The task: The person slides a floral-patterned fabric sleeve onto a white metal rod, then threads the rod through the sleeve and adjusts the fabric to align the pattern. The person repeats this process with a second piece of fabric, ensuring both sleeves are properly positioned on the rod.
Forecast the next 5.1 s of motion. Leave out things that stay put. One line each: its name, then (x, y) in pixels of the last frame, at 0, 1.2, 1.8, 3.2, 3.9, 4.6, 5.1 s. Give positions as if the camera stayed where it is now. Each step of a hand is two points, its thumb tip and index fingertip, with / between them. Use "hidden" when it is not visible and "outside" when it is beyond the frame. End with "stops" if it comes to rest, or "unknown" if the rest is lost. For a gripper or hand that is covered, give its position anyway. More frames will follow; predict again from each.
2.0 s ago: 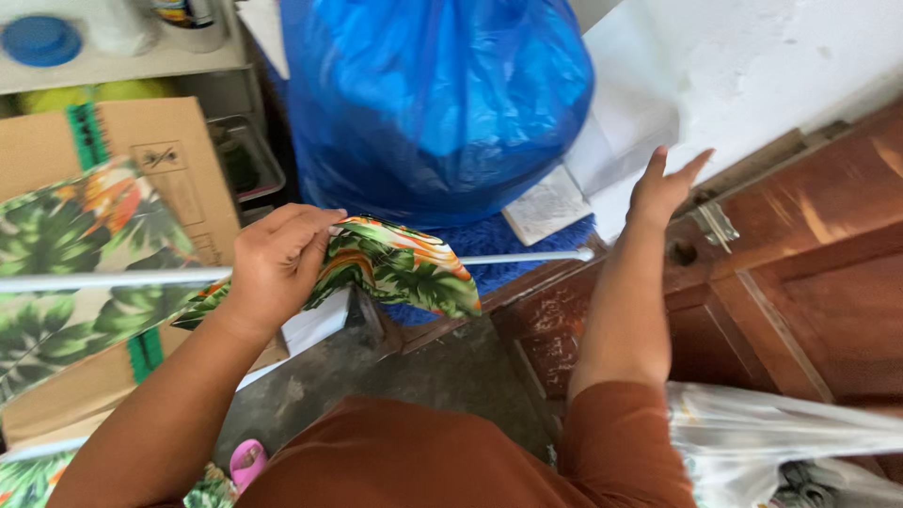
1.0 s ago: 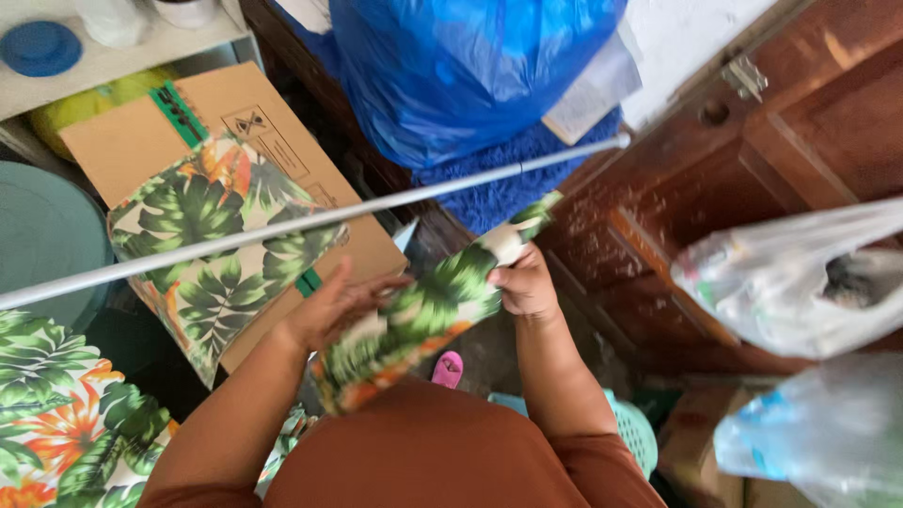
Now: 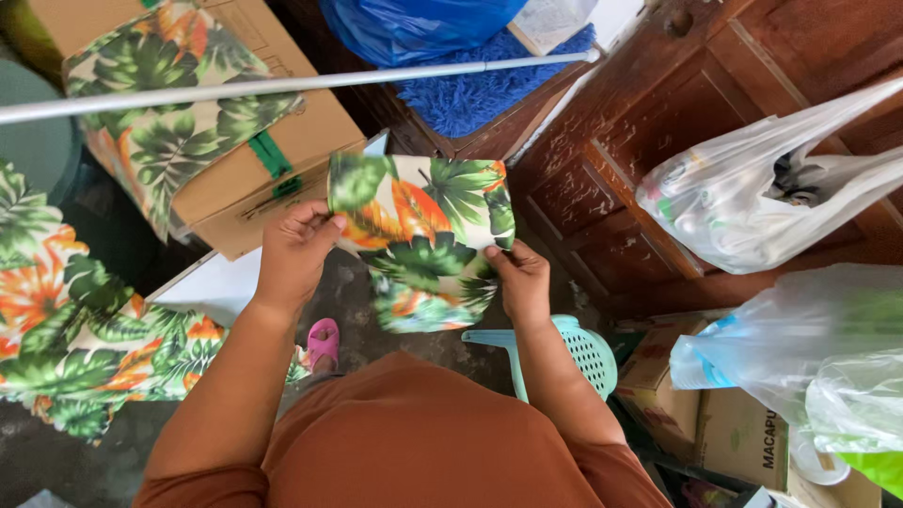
floral leaf-print curtain: (420, 237) (343, 321) (378, 307) (406, 272) (482, 199) (512, 206) (406, 303)
left hand: (340, 223)/(345, 213) (349, 376)/(375, 368) (395, 403)/(405, 401) (309, 242)/(301, 156) (364, 349)/(361, 257) (322, 229)/(325, 222) (394, 258)/(393, 220)
right hand: (488, 252)/(488, 243) (388, 265)/(363, 245) (401, 304)/(377, 286) (469, 329)/(458, 326) (553, 181)/(544, 144) (609, 206)/(601, 199) (430, 257)/(428, 241)

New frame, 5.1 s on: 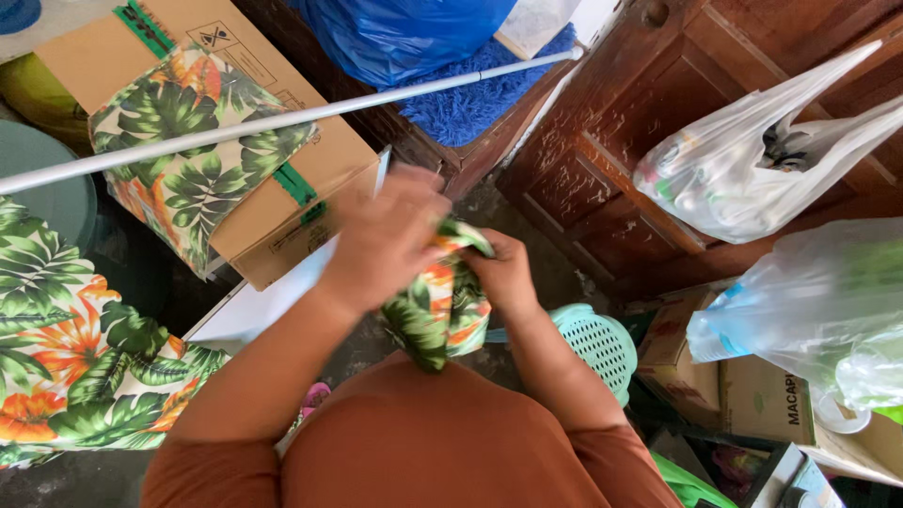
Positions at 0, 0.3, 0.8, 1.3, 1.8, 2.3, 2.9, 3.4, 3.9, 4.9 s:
floral leaf-print curtain: (440, 296) (426, 253) (412, 256) (392, 295) (372, 299) (346, 307) (336, 311) (285, 303) (261, 288) (392, 250)
small white sticker label: hidden (421, 205) (413, 217) hidden hidden hidden (372, 265) (415, 175) (392, 170) (350, 162)
left hand: (437, 252)/(436, 215) (369, 261)/(368, 228) (401, 248)/(406, 222) (408, 270)/(397, 247) (384, 283)/(369, 258) (364, 290)/(351, 267) (348, 290)/(339, 274) (283, 279)/(277, 255) (256, 285)/(251, 256) (340, 231)/(339, 214)
right hand: (459, 250)/(456, 234) (481, 240)/(479, 229) (457, 259)/(498, 224) (424, 268)/(423, 255) (408, 276)/(407, 268) (382, 276)/(379, 275) (374, 263)/(374, 265) (420, 175)/(418, 173) (358, 163)/(356, 154) (456, 215)/(465, 193)

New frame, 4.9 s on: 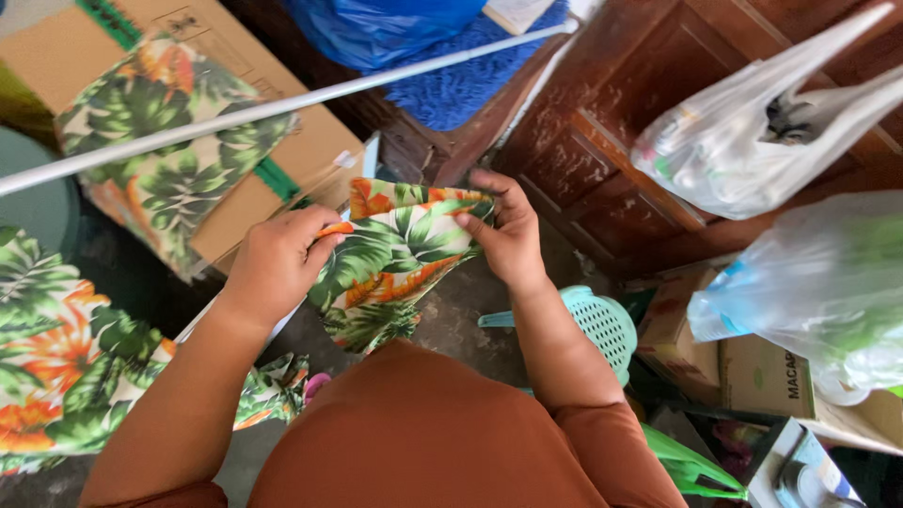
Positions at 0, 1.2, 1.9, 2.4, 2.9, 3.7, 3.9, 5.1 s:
floral leaf-print curtain: (395, 257) (589, 212) (551, 131) (538, 125) (579, 124) (571, 133) (565, 136) (576, 108)
white metal curtain rod: (282, 104) (282, 104) (282, 104) (282, 104) (282, 104) (432, 152) (435, 154) (440, 161)
left hand: (342, 240)/(340, 223) (508, 230)/(496, 217) (448, 102)/(452, 92) (552, 90)/(547, 86) (557, 63)/(547, 53) (570, 58)/(575, 49) stops
right hand: (460, 218)/(468, 194) (719, 146)/(729, 143) (718, 76)/(722, 75) (569, 117)/(568, 82) (638, 49)/(631, 51) (603, 49)/(599, 52) (596, 55)/(590, 61) (589, 45)/(578, 49)

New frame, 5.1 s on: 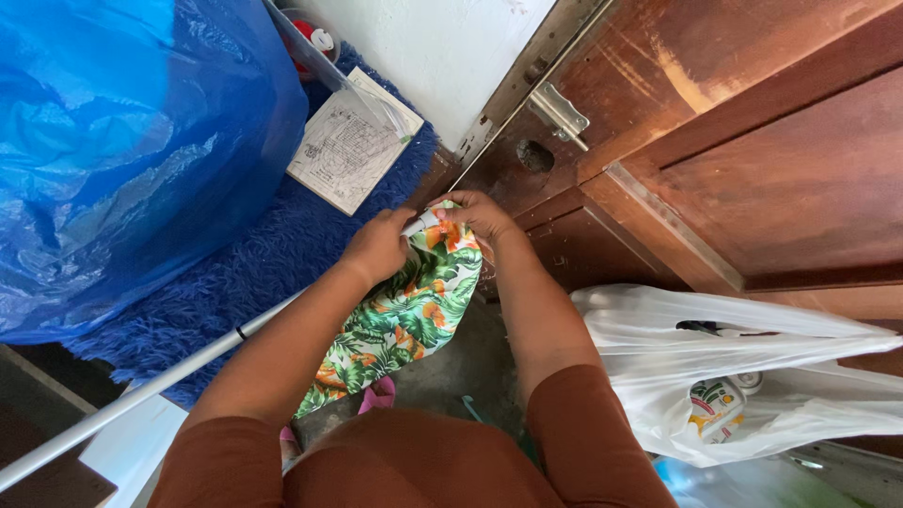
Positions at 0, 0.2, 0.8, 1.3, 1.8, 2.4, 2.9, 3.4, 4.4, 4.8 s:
floral leaf-print curtain: (402, 310) (405, 308) (401, 313) (392, 314) (383, 310) (369, 322) (363, 328) (343, 333) (296, 358) (268, 375)
white metal curtain rod: (219, 347) (219, 346) (220, 348) (213, 351) (165, 371) (172, 355) (169, 355) (148, 363) (20, 439) outside
left hand: (403, 240)/(411, 210) (403, 241)/(412, 207) (405, 241)/(406, 205) (387, 261)/(381, 238) (264, 332)/(263, 292) (284, 301)/(272, 305) (281, 299)/(268, 305) (281, 298)/(269, 302) (103, 426)/(72, 406) (48, 422)/(22, 427)
right hand: (436, 214)/(431, 207) (434, 220)/(428, 210) (431, 219)/(429, 213) (420, 221)/(420, 218) (422, 209)/(421, 205) (424, 219)/(425, 208) (431, 220)/(436, 210) (396, 233)/(397, 232) (275, 288)/(274, 287) (246, 295)/(242, 287)

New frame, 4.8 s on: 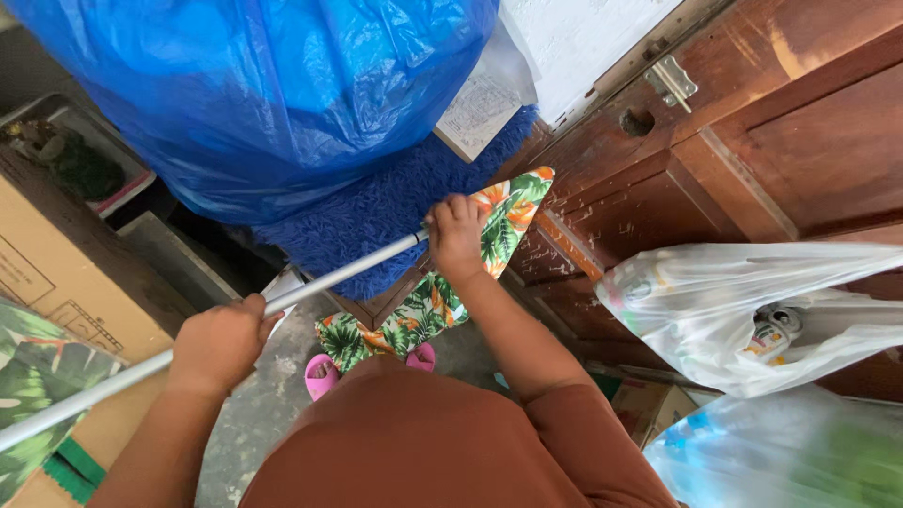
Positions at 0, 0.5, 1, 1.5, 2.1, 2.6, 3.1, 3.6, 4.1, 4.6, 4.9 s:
floral leaf-print curtain: (444, 289) (438, 272) (392, 294) (400, 319) (360, 331) (263, 393) (194, 441) (223, 415) (123, 481) (133, 485) (260, 397)
white metal curtain rod: (169, 357) (149, 356) (124, 372) (85, 400) outside outside outside outside outside outside outside
left hand: (279, 315)/(253, 321) (276, 312)/(251, 311) (261, 319)/(259, 274) (23, 431)/outside outside outside outside outside outside outside outside
right hand: (432, 222)/(431, 215) (372, 263)/(369, 253) (282, 318)/(279, 302) (303, 306)/(306, 298) (280, 312)/(269, 297) (43, 415)/(26, 398) (15, 404)/outside (75, 369)/(127, 373) outside outside (90, 483)/(57, 448)

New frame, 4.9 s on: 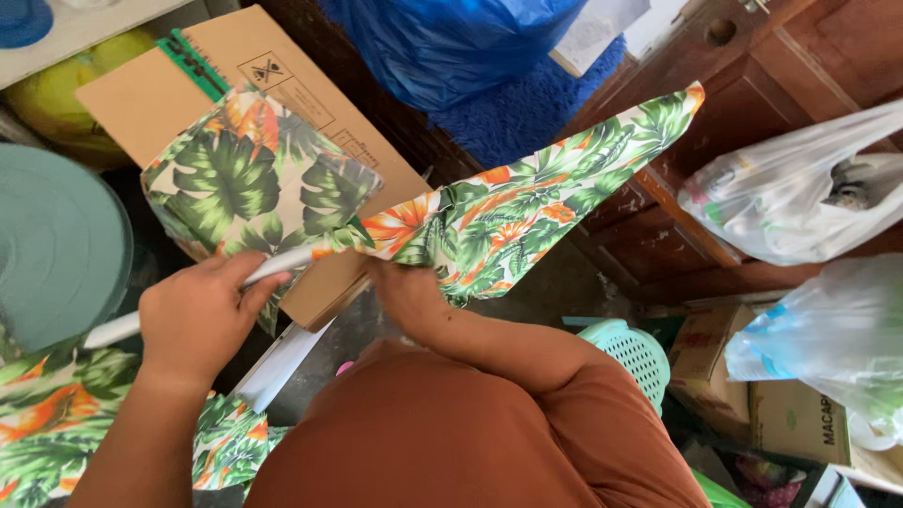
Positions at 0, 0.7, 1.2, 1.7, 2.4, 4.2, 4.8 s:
floral leaf-print curtain: (508, 212) (522, 222) (503, 225) (492, 235) (502, 241) (484, 246) (464, 258)
white metal curtain rod: (282, 262) (274, 272) (266, 277) (143, 334) (263, 304) hidden (225, 301)
left hand: (283, 280)/(258, 266) (288, 283)/(257, 270) (284, 284)/(261, 264) (291, 293)/(288, 261) (263, 309)/(252, 288) unknown
right hand: (388, 287)/(370, 257) (388, 235)/(409, 219) (335, 268)/(344, 245) (337, 269)/(340, 249) (707, 120)/(691, 121) (601, 145)/(615, 160) (471, 202)/(504, 206)

